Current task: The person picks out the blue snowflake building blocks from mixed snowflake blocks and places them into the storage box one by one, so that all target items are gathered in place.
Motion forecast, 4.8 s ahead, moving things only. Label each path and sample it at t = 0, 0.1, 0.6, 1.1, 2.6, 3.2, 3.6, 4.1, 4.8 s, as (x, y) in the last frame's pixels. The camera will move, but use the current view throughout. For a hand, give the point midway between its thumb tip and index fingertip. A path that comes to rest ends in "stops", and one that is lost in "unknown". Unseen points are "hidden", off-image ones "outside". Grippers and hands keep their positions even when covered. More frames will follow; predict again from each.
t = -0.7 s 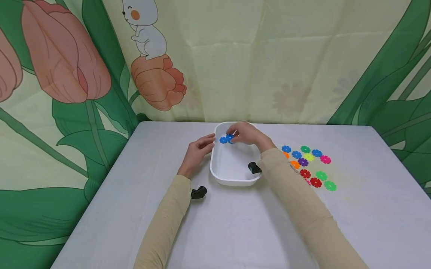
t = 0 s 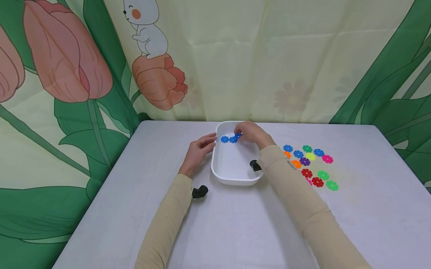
right hand: (239, 137) (240, 137) (244, 139) (245, 140) (244, 139) (245, 127) (267, 133) (298, 166) (302, 190)

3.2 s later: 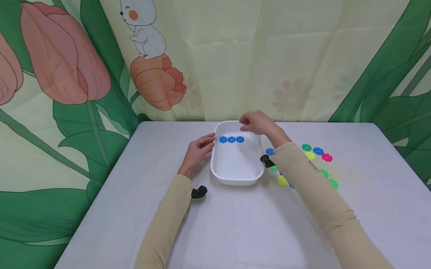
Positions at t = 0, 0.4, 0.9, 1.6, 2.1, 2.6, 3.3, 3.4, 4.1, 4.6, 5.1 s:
right hand: (243, 126) (265, 132) (297, 165) (301, 189) (296, 188) (295, 188) (296, 188) (296, 188) (296, 188) (294, 188) (294, 191)

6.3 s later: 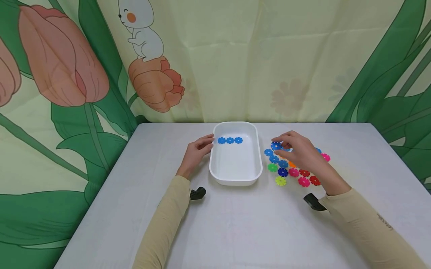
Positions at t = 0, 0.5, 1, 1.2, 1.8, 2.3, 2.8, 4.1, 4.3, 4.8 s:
blue snowflake block: (276, 146) (274, 165) stops
right hand: (278, 148) (268, 137) (273, 144) (274, 146) (273, 150) (272, 151) (271, 151) (268, 152) (268, 153) (269, 148)

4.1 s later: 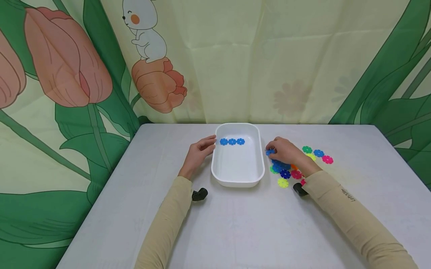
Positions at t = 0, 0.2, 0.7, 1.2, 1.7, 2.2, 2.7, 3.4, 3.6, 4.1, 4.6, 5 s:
blue snowflake block: (271, 152) (271, 152) (271, 148) (271, 140) (263, 131) (246, 126) (233, 128) (226, 139) (225, 142) (224, 147) (226, 152) (226, 153)
right hand: (270, 154) (270, 154) (272, 150) (272, 142) (263, 132) (248, 127) (235, 129) (227, 141) (226, 144) (226, 149) (227, 152) (230, 153)

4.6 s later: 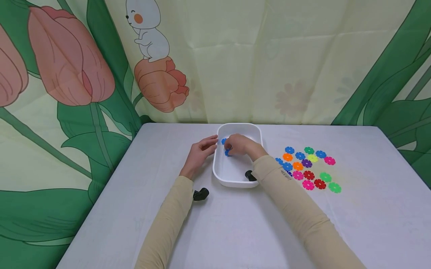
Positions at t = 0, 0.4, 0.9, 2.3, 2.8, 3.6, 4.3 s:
right hand: (229, 152) (231, 154) (229, 152) (228, 151) (228, 151) (233, 139) (271, 145)

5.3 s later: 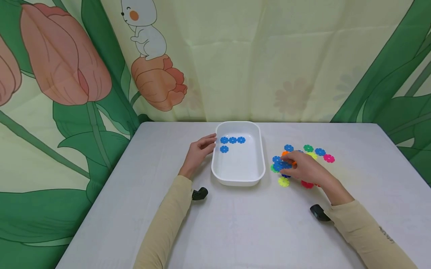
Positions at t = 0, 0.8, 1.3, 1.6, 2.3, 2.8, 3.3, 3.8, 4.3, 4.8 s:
blue snowflake block: (278, 166) (278, 166) (278, 168) (278, 167) (278, 168) (278, 168) (279, 165) (276, 151) (268, 137) (263, 135)
right hand: (284, 166) (281, 168) (281, 170) (281, 170) (280, 169) (279, 170) (280, 168) (277, 153) (270, 139) (264, 137)

